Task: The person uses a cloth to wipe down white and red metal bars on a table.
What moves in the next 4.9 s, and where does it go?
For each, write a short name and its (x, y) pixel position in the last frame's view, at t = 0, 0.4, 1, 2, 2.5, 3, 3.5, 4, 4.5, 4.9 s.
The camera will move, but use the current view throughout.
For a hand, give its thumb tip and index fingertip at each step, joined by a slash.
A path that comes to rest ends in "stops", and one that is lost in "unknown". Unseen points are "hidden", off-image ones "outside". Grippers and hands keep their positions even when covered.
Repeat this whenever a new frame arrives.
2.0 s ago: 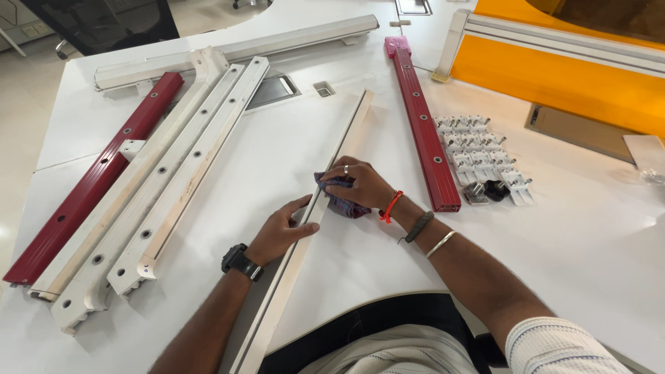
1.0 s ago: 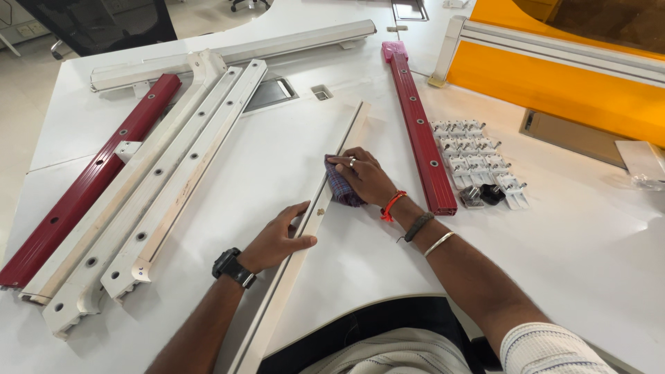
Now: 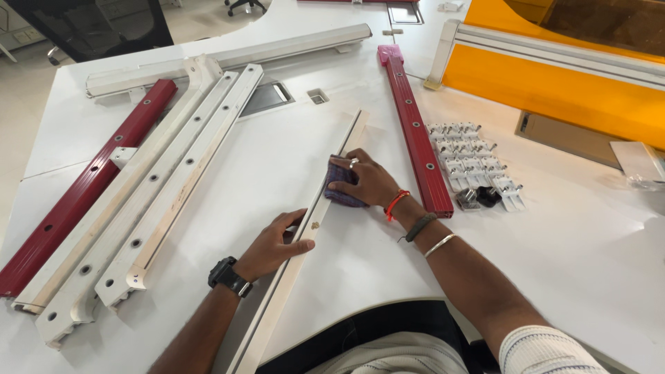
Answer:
purple checked cloth: (342, 183) (329, 211) (334, 202) (340, 194) (341, 197) (346, 176) (347, 163) (340, 165) (353, 138) (355, 141)
right hand: (330, 188)/(332, 159) (315, 210)/(314, 186) (317, 204)/(326, 182) (327, 190)/(328, 178) (328, 194)/(328, 182) (339, 166)/(338, 161) (343, 152)/(344, 142) (342, 158)/(343, 146) (353, 127)/(355, 119) (350, 125)/(358, 125)

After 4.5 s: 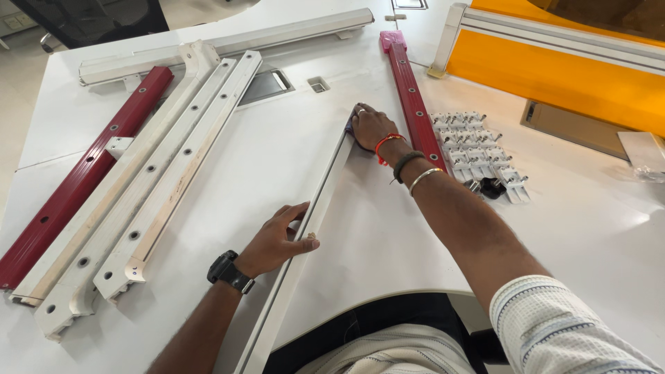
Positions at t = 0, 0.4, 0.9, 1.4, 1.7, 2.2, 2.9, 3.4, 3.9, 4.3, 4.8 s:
purple checked cloth: (355, 129) (358, 131) (357, 134) (330, 175) (328, 177) (316, 212) (313, 206) (317, 214) (318, 213) (319, 214) (320, 187)
straight white metal bar: (303, 238) (302, 237) (302, 239) (303, 235) (299, 229) (294, 226) (292, 223) (292, 226) (291, 228) (292, 228) (297, 221)
left hand: (320, 242)/(306, 205) (319, 243)/(306, 204) (320, 243)/(306, 205) (316, 236)/(302, 204) (311, 224)/(302, 197) (298, 201)/(300, 190) (300, 214)/(292, 186) (302, 212)/(305, 192) (301, 213)/(305, 193) (302, 215)/(305, 193) (294, 230)/(287, 202)
right hand: (356, 117)/(358, 109) (353, 115)/(360, 115) (349, 120)/(357, 112) (328, 173)/(335, 154) (327, 176)/(332, 152) (309, 219)/(311, 189) (308, 205)/(311, 178) (318, 206)/(314, 190) (445, 302)/(448, 265) (411, 301)/(412, 260) (312, 208)/(303, 191)

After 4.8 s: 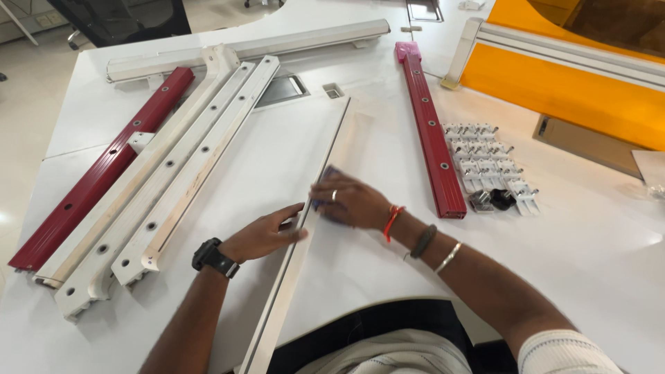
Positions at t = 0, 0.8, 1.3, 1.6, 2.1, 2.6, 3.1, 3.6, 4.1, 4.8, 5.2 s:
purple checked cloth: (329, 191) (331, 196) (322, 204) (311, 201) (310, 197) (295, 229) (270, 286) (272, 273) (258, 301) (267, 279) (306, 225)
straight white metal bar: (306, 224) (301, 223) (301, 218) (300, 206) (299, 205) (299, 206) (299, 206) (298, 206) (299, 205) (309, 197) (310, 195)
left hand: (304, 233)/(297, 206) (316, 241)/(300, 195) (306, 241)/(296, 192) (301, 224)/(293, 185) (291, 207)/(292, 188) (281, 204)/(293, 189) (290, 208)/(292, 190) (289, 209)/(291, 191) (291, 207)/(294, 191) (297, 216)/(298, 195) (292, 215)/(296, 192)
right hand: (321, 212)/(313, 195) (315, 214)/(309, 210) (313, 213)/(310, 198) (306, 222)/(299, 199) (305, 234)/(301, 202) (296, 264)/(290, 263) (267, 347)/(245, 337) (270, 321)/(247, 318) (241, 370)/(230, 370) (267, 313)/(247, 297) (301, 239)/(295, 230)

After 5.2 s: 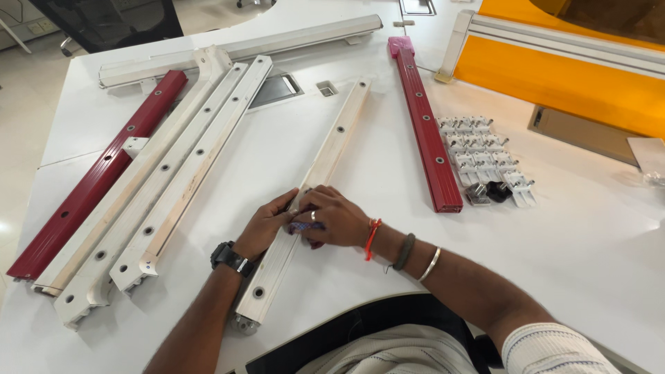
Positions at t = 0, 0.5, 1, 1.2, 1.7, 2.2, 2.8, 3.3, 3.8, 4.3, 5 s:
purple checked cloth: (306, 222) (315, 212) (323, 190) (318, 172) (290, 231) (313, 193) (341, 147) (318, 191) (320, 186) (346, 165) (349, 177)
straight white metal bar: (311, 193) (313, 193) (310, 194) (309, 194) (308, 195) (306, 196) (308, 197) (306, 197) (306, 204) (312, 227) (310, 235)
left hand: (293, 212)/(296, 190) (292, 214)/(299, 189) (286, 208)/(293, 187) (284, 207)/(293, 188) (279, 197)/(291, 187) (284, 198)/(290, 189) (286, 201)/(291, 191) (318, 230)/(286, 185) (309, 242)/(287, 182) (313, 250)/(293, 197) (314, 253)/(301, 221)
right hand: (301, 236)/(295, 227) (310, 221)/(306, 209) (317, 194)/(314, 185) (314, 194)/(308, 184) (289, 265)/(276, 248) (301, 234)/(300, 199) (331, 174)/(333, 143) (312, 248)/(303, 192) (321, 236)/(307, 183) (334, 201)/(338, 163) (343, 179)/(344, 174)

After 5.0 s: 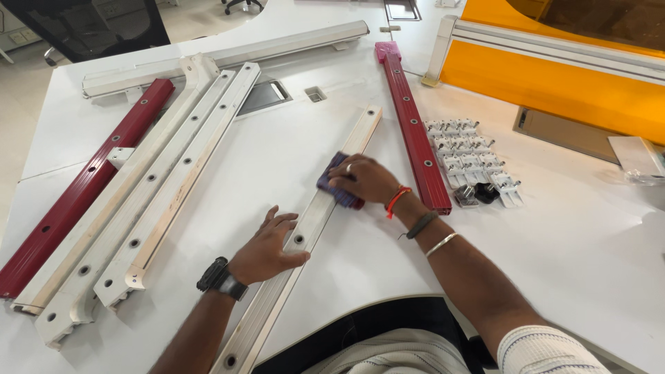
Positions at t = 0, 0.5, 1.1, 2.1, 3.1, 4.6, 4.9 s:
purple checked cloth: (339, 180) (338, 180) (339, 178) (338, 203) (335, 191) (346, 182) (339, 195)
left hand: (305, 258)/(291, 225) (314, 250)/(297, 216) (316, 250)/(297, 214) (317, 253)/(300, 216) stops
right hand: (332, 182)/(333, 177) (330, 184)/(332, 177) (333, 173)/(334, 172) (335, 181)/(338, 181) (329, 197)/(330, 187) (343, 183)/(343, 175) (328, 201)/(332, 185)

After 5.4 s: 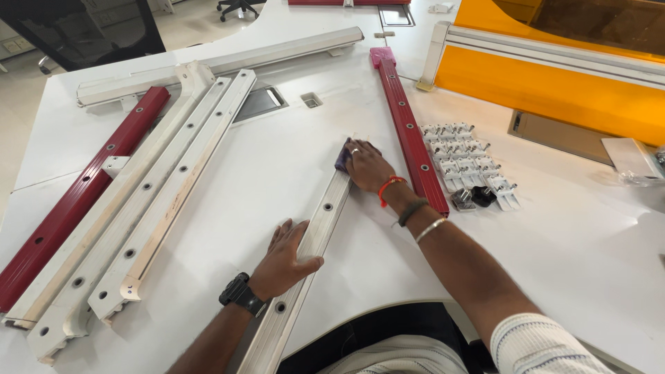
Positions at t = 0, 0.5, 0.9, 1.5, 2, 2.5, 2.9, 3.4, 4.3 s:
purple checked cloth: (347, 158) (346, 142) (350, 148) (330, 200) (334, 183) (347, 144) (335, 180) (322, 210) (316, 200)
straight white metal bar: (304, 258) (305, 258) (305, 259) (306, 256) (305, 257) (307, 257) (305, 256) (302, 256) (289, 251)
left hand: (320, 262)/(304, 222) (321, 260)/(303, 222) (320, 260)/(304, 222) (320, 259)/(303, 222) (320, 260)/(303, 221) (321, 258)/(304, 221) (320, 257)/(303, 221) (319, 253)/(302, 219) (301, 224)/(293, 209)
right hand: (347, 160)/(349, 145) (345, 140)/(353, 126) (341, 150)/(353, 136) (316, 215)/(327, 186) (329, 196)/(332, 172) (340, 148)/(352, 132) (327, 192)/(337, 166) (309, 232)/(316, 196) (306, 224)/(305, 189)

